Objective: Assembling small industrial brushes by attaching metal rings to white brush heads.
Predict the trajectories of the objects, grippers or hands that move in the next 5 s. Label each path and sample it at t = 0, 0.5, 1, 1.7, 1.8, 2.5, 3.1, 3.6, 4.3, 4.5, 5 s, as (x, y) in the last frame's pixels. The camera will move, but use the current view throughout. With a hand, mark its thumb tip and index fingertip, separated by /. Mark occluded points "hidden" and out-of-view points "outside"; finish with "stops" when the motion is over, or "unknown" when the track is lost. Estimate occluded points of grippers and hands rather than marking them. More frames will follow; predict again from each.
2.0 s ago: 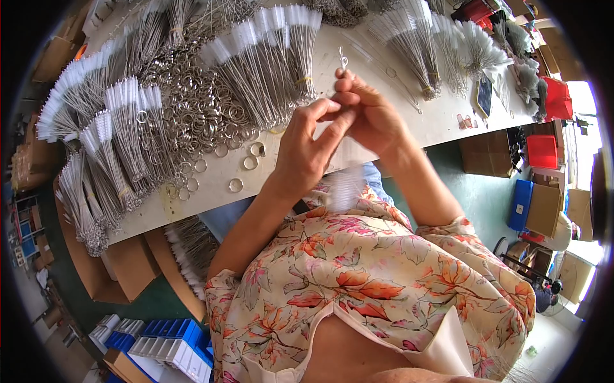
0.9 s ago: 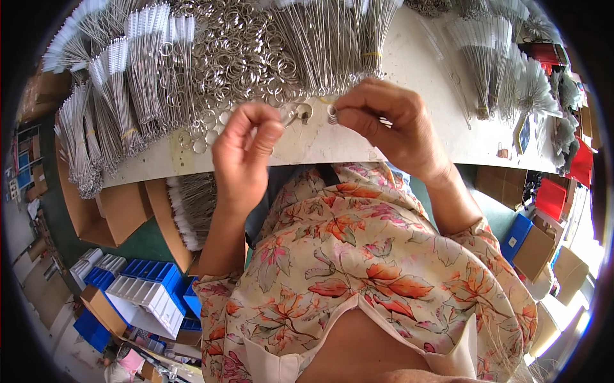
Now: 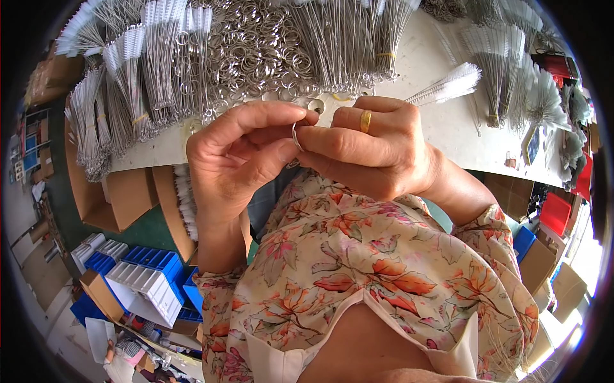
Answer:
bunch of white-tipped wire brushes: (403, 103) (327, 159) (298, 107) (367, 123) stops
metal split ring: (297, 136) (286, 127) (279, 100) (312, 148) stops
bunch of white-tipped wire brushes: hidden hidden hidden hidden hidden hidden hidden hidden (287, 62) (371, 150) (355, 135)
left hand: (292, 146)/(293, 109) (290, 140)/(281, 108) (272, 109)/(267, 72) (206, 53)/(195, 59) (196, 48)/(190, 53) (102, 118)/(99, 120) (88, 127)/(89, 121) (88, 118)/(96, 110) (365, 37)/(367, 21) (389, 113)/(401, 100) (356, 186)/(358, 72)
right hand: (329, 152)/(317, 146) (320, 161)/(313, 146) (300, 105)/(298, 111) (347, 24)/(348, 20) (345, 5)/(356, 8) (486, 49)/(481, 44) (474, 57)/(475, 60) (524, 95)/(525, 96) (443, 58)/(407, 9) (406, 49)/(368, 54) (356, 130)/(346, 139)

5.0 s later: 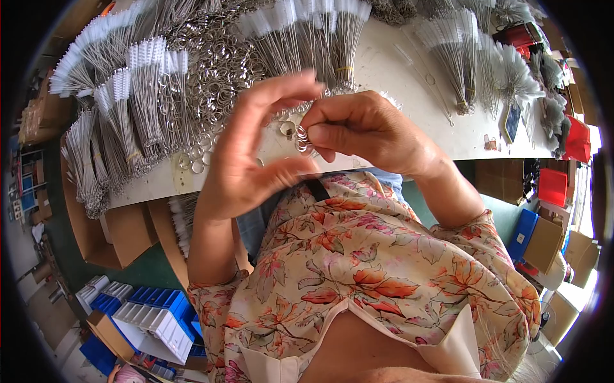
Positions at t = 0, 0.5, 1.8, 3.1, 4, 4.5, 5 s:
bunch of white-tipped wire brushes: (379, 103) (379, 103) (278, 133) (238, 145) hidden hidden hidden
metal split ring: (289, 164) (289, 164) (260, 125) (183, 94) hidden hidden hidden
bunch of white-tipped wire brushes: (315, 140) hidden (311, 118) (247, 135) hidden hidden hidden
left hand: (320, 182)/(303, 84) (289, 166)/(270, 166) (253, 136)/(235, 87) (174, 76)/(206, 73) (159, 227)/(162, 230) (198, 183)/(194, 174) (100, 224)/(98, 218)
right hand: (313, 134)/(308, 145) (425, 131)/(427, 129) (322, 112)/(306, 124) (241, 80)/(240, 79) (252, 165)/(246, 162) (262, 135)/(262, 135) (256, 154)/(249, 150)

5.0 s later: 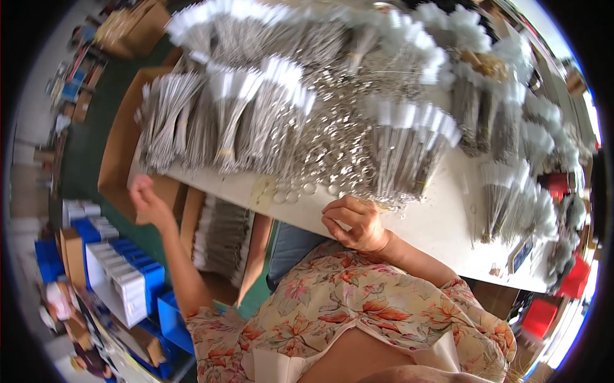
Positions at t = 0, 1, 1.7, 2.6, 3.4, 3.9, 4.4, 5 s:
bunch of white-tipped wire brushes: hidden hidden hidden hidden (480, 107) (444, 211) (392, 238) (394, 229)
left hand: (144, 182)/(144, 175) (247, 1)/(243, 2) (274, 29)/(268, 31) (259, 35)/(267, 43) (451, 128)/(458, 115) (418, 219)/(433, 211) (384, 241)/(391, 227) (344, 202)/(338, 198)
right hand: (331, 217)/(330, 212) (409, 49)/(411, 50) (461, 88)/(466, 91) (511, 103)/(513, 104) (481, 106)/(459, 95) (465, 182)/(457, 183) (396, 234)/(394, 238) (395, 227)/(391, 226)

